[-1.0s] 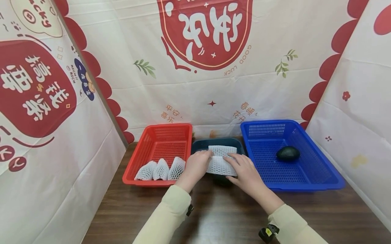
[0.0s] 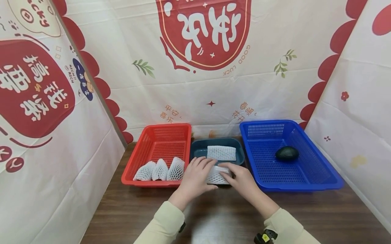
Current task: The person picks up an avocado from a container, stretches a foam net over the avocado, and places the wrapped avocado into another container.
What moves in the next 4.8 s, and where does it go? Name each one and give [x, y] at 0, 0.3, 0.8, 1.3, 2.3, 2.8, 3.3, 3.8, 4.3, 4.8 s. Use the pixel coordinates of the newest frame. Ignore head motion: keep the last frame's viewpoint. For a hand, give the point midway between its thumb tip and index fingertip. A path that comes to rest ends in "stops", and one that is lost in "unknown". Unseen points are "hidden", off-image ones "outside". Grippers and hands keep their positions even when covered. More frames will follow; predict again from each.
white foam net sleeve: [214, 175] [213, 176] [207, 174] [200, 170] [200, 167] [202, 168] [205, 170] [206, 171] stops
dark green avocado: [224, 186] [224, 186] [224, 186] [222, 178] [222, 175] [231, 165] [228, 167] [226, 168] [220, 171] [219, 172]
left hand: [223, 173] [222, 174] [213, 170] [206, 169] [205, 167] [206, 167] [211, 169] [212, 170] [212, 172] [214, 172]
right hand: [225, 169] [222, 170] [230, 167] [231, 176] [228, 174] [241, 162] [240, 161] [237, 164] [229, 169] [228, 169]

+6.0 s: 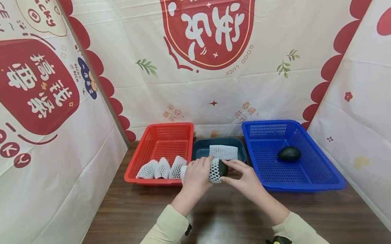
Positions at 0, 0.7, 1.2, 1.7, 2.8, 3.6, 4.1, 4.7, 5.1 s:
white foam net sleeve: [209, 171] [210, 171] [211, 172] [213, 171] [218, 157] [214, 155] [211, 154] [211, 154] [205, 154]
dark green avocado: [217, 170] [216, 170] [217, 171] [219, 171] [225, 160] [218, 161] [214, 161] [215, 161] [208, 161]
left hand: [221, 168] [223, 168] [228, 168] [229, 169] [225, 170] [216, 154] [213, 152] [214, 151] [206, 153]
right hand: [227, 169] [231, 168] [231, 169] [231, 167] [234, 162] [227, 164] [225, 163] [225, 163] [220, 166]

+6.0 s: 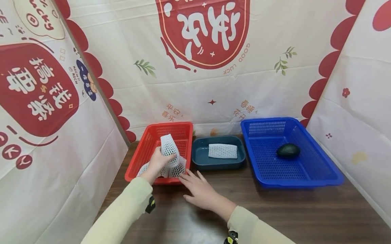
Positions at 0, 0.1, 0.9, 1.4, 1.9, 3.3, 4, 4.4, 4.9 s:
left hand: [175, 150] [175, 149] [177, 150] [177, 151] [181, 156] [190, 151] [236, 161] [262, 173] [275, 182]

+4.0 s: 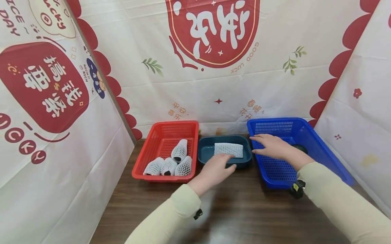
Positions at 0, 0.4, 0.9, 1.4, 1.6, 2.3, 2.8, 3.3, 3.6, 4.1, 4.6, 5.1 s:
dark green avocado: [299, 149] [299, 149] [299, 149] [294, 152] [292, 152] [292, 157] [289, 154] [283, 153] [273, 154] [252, 161] [235, 165] [229, 174]
left hand: [242, 161] [269, 174] [281, 183] [281, 184] [281, 183] [282, 183] [281, 183] [266, 165] [256, 164] [247, 165] [230, 169] [224, 175]
right hand: [257, 145] [272, 143] [291, 145] unknown

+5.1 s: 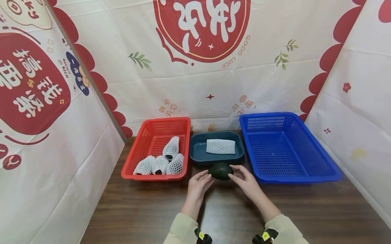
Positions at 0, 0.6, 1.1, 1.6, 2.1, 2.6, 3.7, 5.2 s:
left hand: [216, 172] [214, 174] [216, 172] [216, 173] [214, 174] [215, 173] [212, 177] [214, 163]
right hand: [235, 170] [232, 171] [234, 170] [235, 171] [235, 172] [234, 172] [236, 173] [233, 155]

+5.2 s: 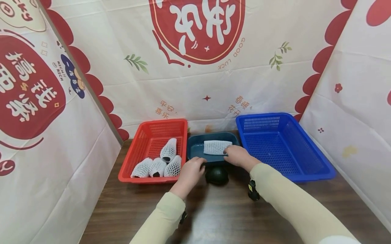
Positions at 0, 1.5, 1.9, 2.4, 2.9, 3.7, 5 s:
white foam net sleeve: [218, 148] [214, 147] [214, 153] [212, 162] [210, 166] [202, 164] [201, 161]
dark green avocado: [217, 176] [217, 176] [217, 176] [217, 176] [217, 176] [218, 177] [229, 153]
left hand: [212, 164] [212, 159] [213, 156] [218, 159] [214, 159] [207, 161] [205, 161]
right hand: [231, 156] [227, 146] [223, 146] [220, 154] [224, 152] [226, 170] [240, 146]

